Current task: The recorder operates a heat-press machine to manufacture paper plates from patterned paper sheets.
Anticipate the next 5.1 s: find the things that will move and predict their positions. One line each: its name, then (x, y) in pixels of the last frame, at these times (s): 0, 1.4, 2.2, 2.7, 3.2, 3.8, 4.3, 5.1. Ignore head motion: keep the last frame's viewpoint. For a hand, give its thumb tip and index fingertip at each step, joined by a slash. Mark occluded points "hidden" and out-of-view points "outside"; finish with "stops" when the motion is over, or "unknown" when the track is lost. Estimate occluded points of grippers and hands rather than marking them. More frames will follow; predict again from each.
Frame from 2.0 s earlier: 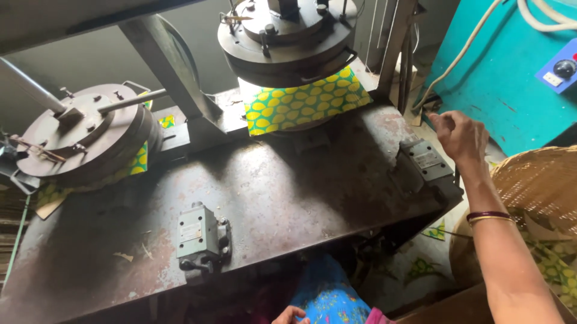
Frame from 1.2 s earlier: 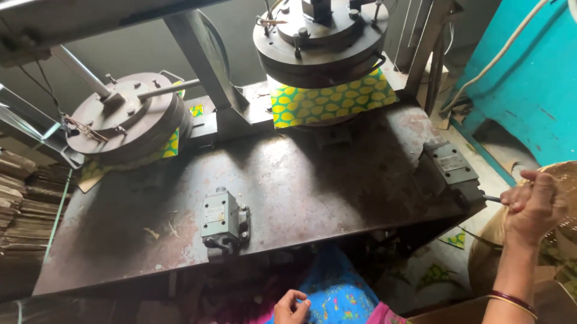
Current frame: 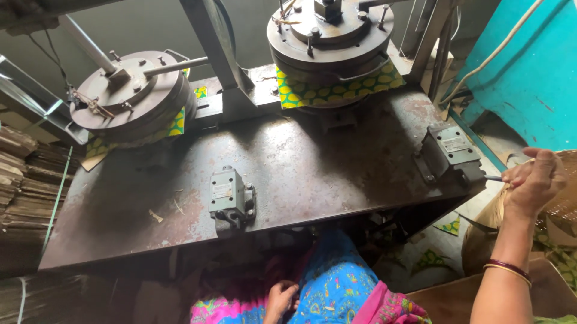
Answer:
black-knobbed valve lever: (225, 216) (225, 216) (225, 216) (225, 216) (251, 209) stops
green-yellow patterned sheet edge: (173, 124) (173, 124) (173, 124) (173, 124) (173, 124) (173, 124) (169, 113) (88, 250)
left hand: (297, 284)/(297, 284) (294, 285)/(295, 285) (296, 284)/(296, 284) (258, 279)/(258, 276) (220, 262)/(219, 260) (176, 168)/(182, 168) (167, 120)/(178, 125) (143, 219)/(122, 230)
right hand: (548, 151)/(523, 160) (543, 151)/(518, 163) (517, 130)/(505, 137) (362, 167)/(361, 153) (216, 165)/(217, 151) (217, 166)/(216, 162) (211, 165)/(212, 166) (212, 166)/(215, 168)

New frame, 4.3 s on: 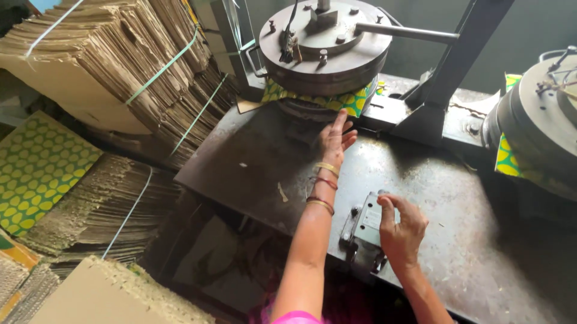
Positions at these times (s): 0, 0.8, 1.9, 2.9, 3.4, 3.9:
green-yellow patterned sheet edge: (347, 104) (224, 207) hidden hidden hidden hidden
green-yellow patterned paper plate: hidden (327, 92) (268, 241) hidden hidden hidden
left hand: (343, 112)/(345, 119) (279, 204)/(256, 203) (261, 311)/(265, 304) outside outside outside
right hand: (385, 198)/(383, 198) (386, 200)/(383, 200) (378, 245)/(379, 241) unknown

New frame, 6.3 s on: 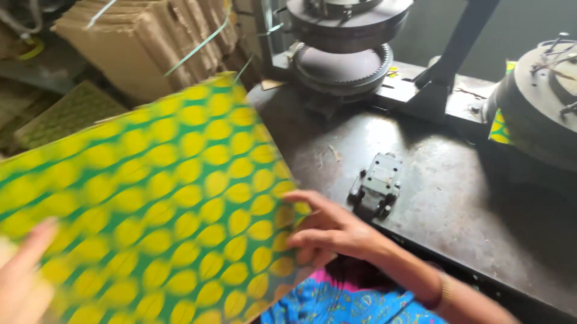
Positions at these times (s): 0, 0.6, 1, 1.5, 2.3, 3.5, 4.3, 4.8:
black-knobbed valve lever: (383, 205) (383, 205) (383, 205) (383, 205) (383, 205) (383, 205) (383, 205) (405, 197)
green-yellow patterned paper sheet: (158, 216) (323, 98) (338, 75) (342, 68) (341, 71) (333, 69) stops
right hand: (298, 235)/(289, 190) (379, 120)/(378, 122) (381, 81)/(381, 84) (378, 74)/(396, 64) (376, 75)/(394, 66) (376, 87)/(383, 77) (394, 94)/(401, 87) (385, 95)/(384, 105)

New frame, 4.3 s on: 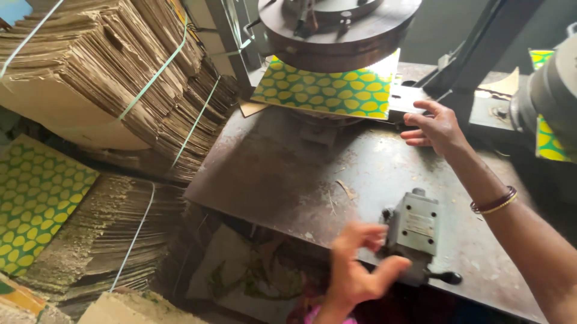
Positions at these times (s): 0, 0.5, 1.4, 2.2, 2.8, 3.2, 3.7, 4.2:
black-knobbed valve lever: (445, 277) (458, 268) (461, 263) (456, 268) (434, 258) (438, 291) (435, 285) (433, 288)
left hand: (403, 258)/(381, 231) (503, 274)/(488, 268) (501, 261)/(491, 266) (512, 281)/(488, 271) (476, 238)/(474, 255) (475, 297)/(470, 305) (467, 314)/(455, 322) (468, 318)/(452, 320)
right hand: (409, 116)/(413, 104) (398, 118)/(395, 127) (386, 114)/(382, 117) (413, 114)/(407, 122) (543, 267)/(525, 259) (557, 304)/(538, 294) outside outside

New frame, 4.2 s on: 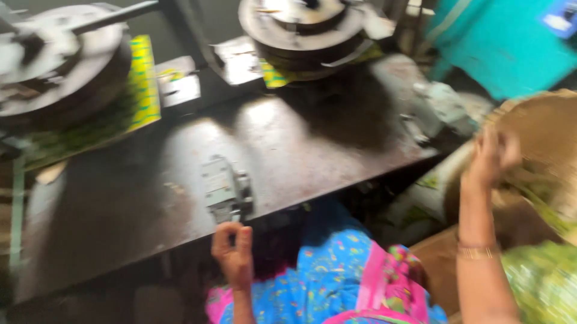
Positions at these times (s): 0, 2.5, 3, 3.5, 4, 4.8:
black-knobbed valve lever: (234, 221) (225, 212) (233, 211) stops
left hand: (246, 225)/(241, 233) (236, 215)/(212, 201) (340, 246)/(329, 239) (327, 248)/(318, 242) (357, 259)/(349, 253) (356, 267)/(346, 260)

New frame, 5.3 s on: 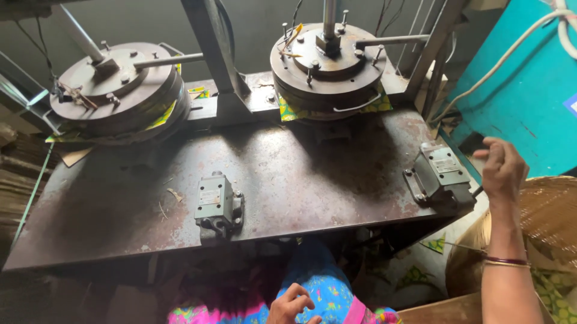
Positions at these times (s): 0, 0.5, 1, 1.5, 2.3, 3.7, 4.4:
green-yellow patterned paper sheet: (329, 113) (329, 113) (329, 113) (332, 109) (324, 217) (330, 217) (330, 217)
left hand: (319, 317)/(310, 309) (322, 307)/(316, 303) (298, 157)/(296, 158) (285, 113)/(285, 121) (303, 187)/(297, 183) (327, 105)/(312, 89) (320, 142)/(307, 137)
right hand: (494, 141)/(483, 143) (476, 136)/(474, 129) (475, 138)/(468, 140) (475, 138)/(466, 144) (477, 142)/(471, 150) (506, 165)/(488, 168) (510, 166)/(494, 169)

